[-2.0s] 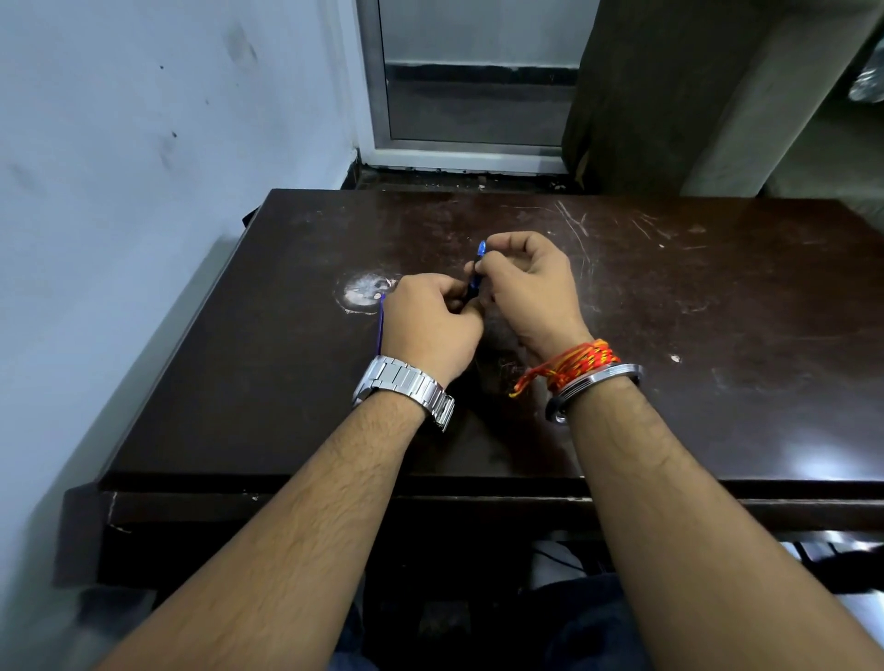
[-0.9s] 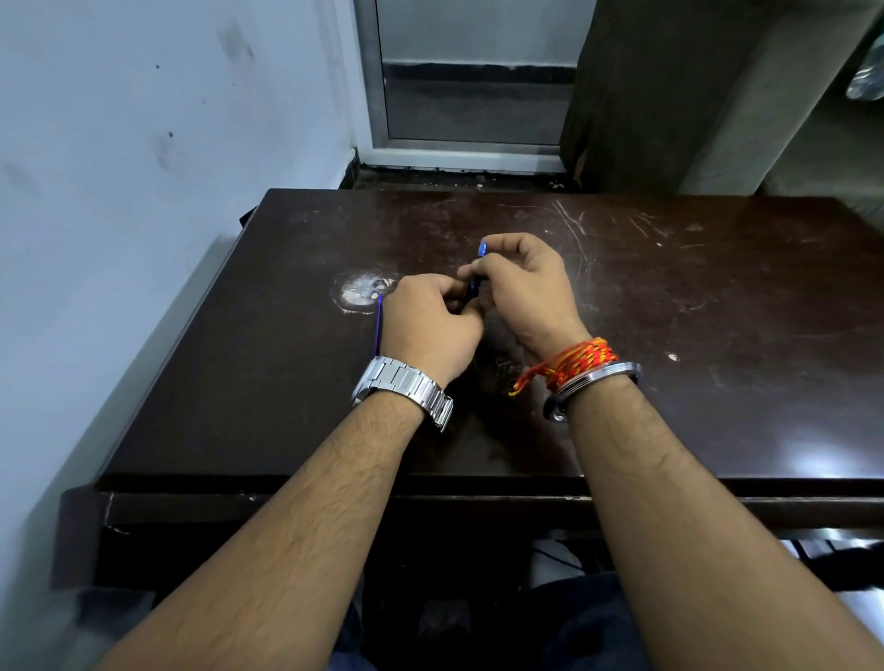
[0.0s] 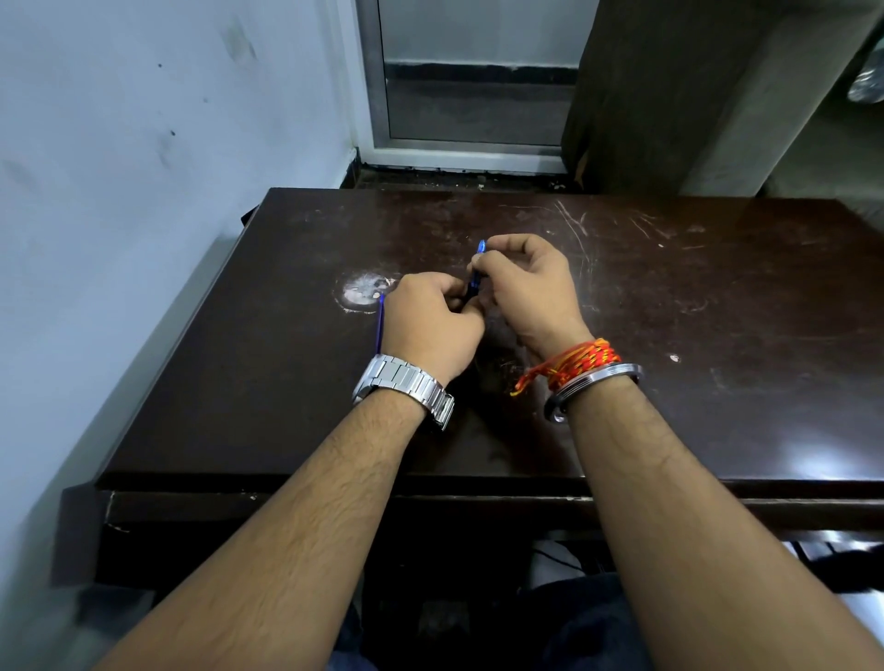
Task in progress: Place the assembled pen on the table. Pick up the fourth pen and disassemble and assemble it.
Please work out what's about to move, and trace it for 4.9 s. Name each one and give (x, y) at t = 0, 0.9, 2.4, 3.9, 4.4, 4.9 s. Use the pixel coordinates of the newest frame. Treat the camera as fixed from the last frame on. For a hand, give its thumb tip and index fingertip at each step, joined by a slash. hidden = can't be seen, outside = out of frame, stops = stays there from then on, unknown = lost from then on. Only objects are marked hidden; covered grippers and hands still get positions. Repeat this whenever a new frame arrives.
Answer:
black pen grip with blue tip: (478, 266) (513, 306) (513, 324) stops
blue ink refill: hidden (474, 284) (494, 273) (554, 338) (558, 334) hidden
left hand: (477, 300)/(479, 297) (479, 302)/(475, 299) (482, 309)/(485, 305) (476, 306)/(477, 311) (473, 303)/(477, 309) (379, 323)/(369, 321)
right hand: (472, 257)/(485, 247) (505, 294)/(510, 293) (496, 250)/(494, 268) (552, 299)/(566, 303) (551, 301)/(567, 305) (514, 281)/(511, 290)

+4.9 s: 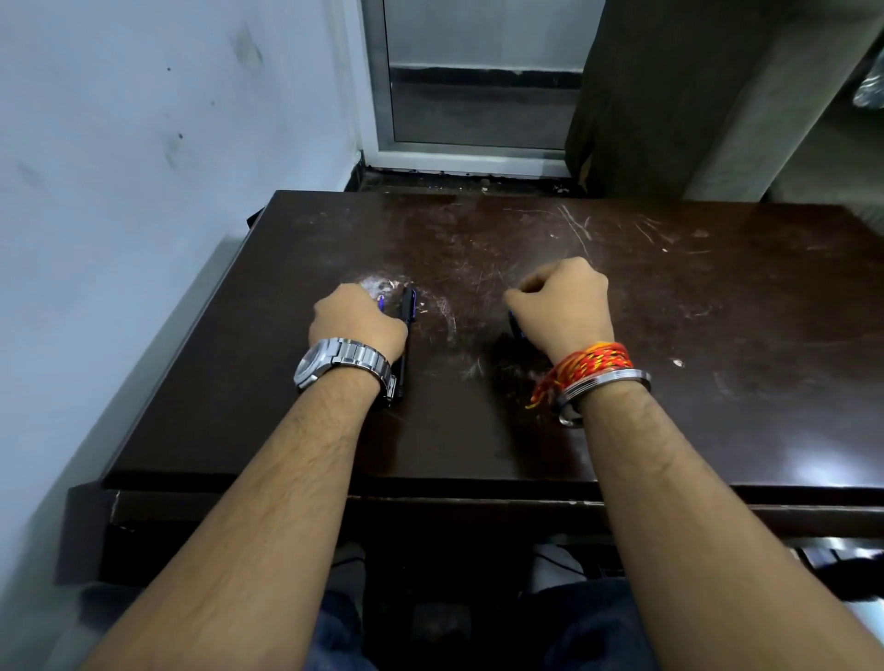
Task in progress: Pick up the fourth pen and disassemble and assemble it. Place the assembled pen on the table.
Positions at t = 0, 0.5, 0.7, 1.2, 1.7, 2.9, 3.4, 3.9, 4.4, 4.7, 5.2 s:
black pen barrel: hidden hidden hidden (440, 293) (459, 297) (444, 286) (459, 300) (482, 327) (481, 325) (471, 308) (468, 306)
black pen grip with blue tip: (514, 327) (514, 327) (514, 327) (514, 327) (514, 327) hidden (503, 320) (519, 223) (506, 225) (481, 249) (472, 259)
blue ink refill: (381, 306) (414, 298) (427, 296) (460, 288) (535, 233) (452, 251) (464, 257) (492, 284) (490, 282) hidden hidden
left hand: (384, 326)/(373, 324) (389, 323)/(381, 326) (394, 320)/(386, 327) (448, 289)/(445, 311) (477, 290)/(478, 314) (464, 270)/(473, 285) (481, 284)/(475, 284) (505, 319)/(498, 315) (504, 319)/(499, 315) (492, 300)/(491, 294) (487, 299)/(484, 289)
right hand: (518, 285)/(516, 294) (489, 279)/(485, 293) (484, 281)/(480, 293) (450, 280)/(450, 297) (555, 211)/(535, 224) (512, 306)/(521, 309) (500, 315)/(522, 311) (519, 220)/(510, 235) (507, 223)/(501, 228) (483, 242)/(477, 261) (475, 255)/(478, 280)

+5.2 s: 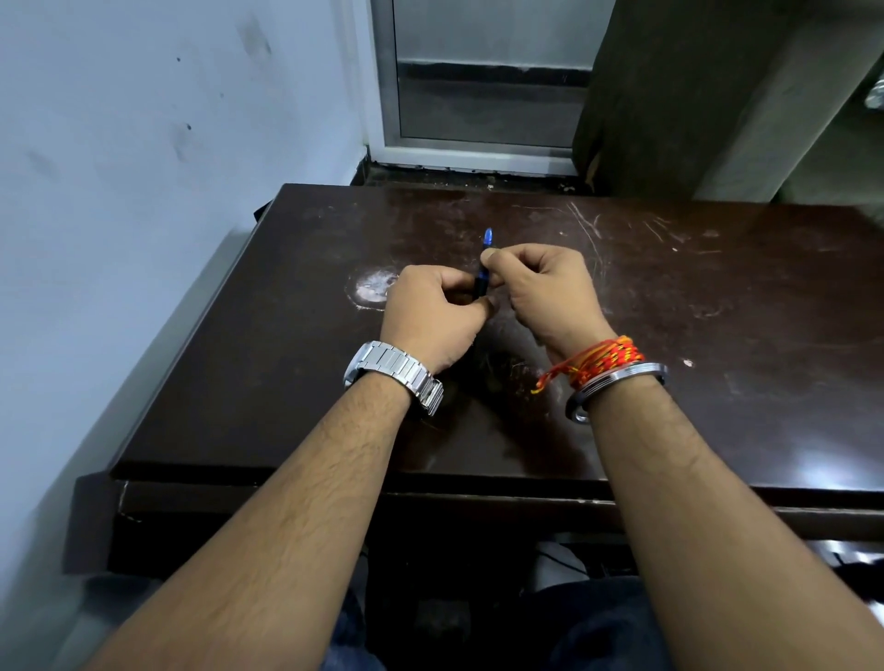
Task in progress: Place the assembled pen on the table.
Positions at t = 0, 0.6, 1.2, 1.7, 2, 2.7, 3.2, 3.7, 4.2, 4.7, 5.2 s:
black pen barrel: (478, 302) (480, 299) (480, 298) (481, 299) (480, 299) (482, 299) (484, 295) (469, 308) (477, 311) (495, 321) (495, 319)
black pen grip with blue tip: (485, 255) (490, 251) (490, 250) (490, 252) (491, 251) (494, 252) (494, 251) (475, 256) (484, 264) (504, 274) hidden
black pen cap with blue clip: (538, 323) (538, 323) (538, 323) (538, 323) (538, 323) (538, 323) (538, 323) (538, 323) (524, 314) (546, 220) (508, 240)
left hand: (497, 296)/(495, 285) (496, 297)/(489, 300) (504, 300)/(488, 294) (504, 301)/(486, 297) (506, 303)/(484, 297) (506, 306)/(486, 301) (497, 286)/(485, 315) (492, 286)/(480, 299) (497, 298)/(485, 314) (503, 307)/(492, 331) (505, 301)/(503, 326)
right hand: (486, 251)/(490, 276) (469, 262)/(491, 248) (470, 257)/(485, 243) (470, 257)/(486, 242) (471, 254)/(486, 242) (470, 257)/(482, 252) (479, 254)/(486, 249) (522, 295)/(538, 300) (519, 313)/(541, 310) (549, 218)/(535, 229) (517, 238)/(502, 247)

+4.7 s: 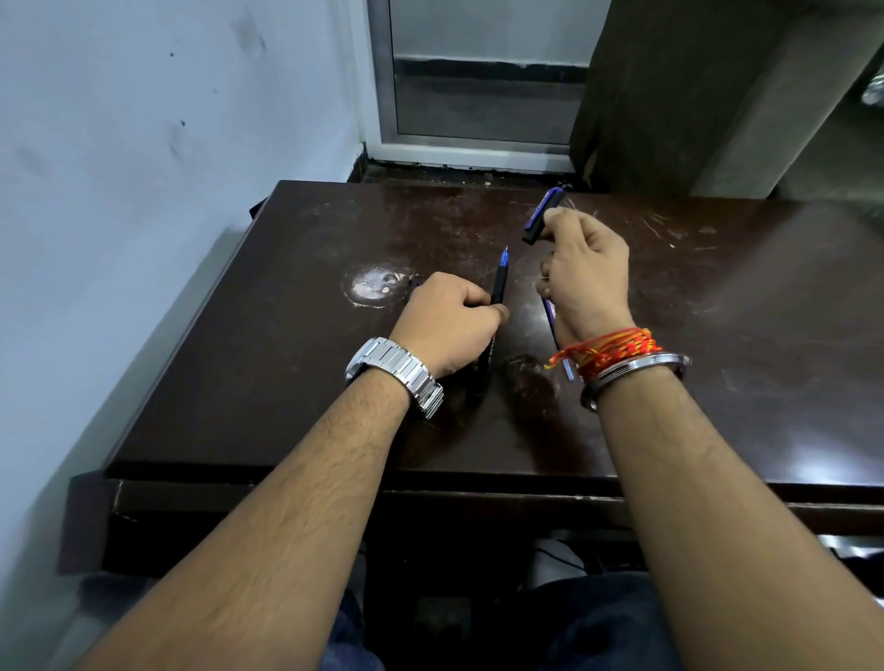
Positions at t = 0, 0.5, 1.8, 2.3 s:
black pen barrel: (493, 318) (492, 316) (385, 288) (390, 323)
black pen cap with blue clip: (543, 216) (505, 236) (397, 260) (399, 296)
left hand: (501, 304)/(490, 328) (503, 298)/(501, 323) (390, 286)/(385, 304) (400, 316)/(381, 319)
right hand: (547, 215)/(532, 225) (515, 234)/(500, 243) (520, 232)/(524, 218) (505, 238)/(503, 246)

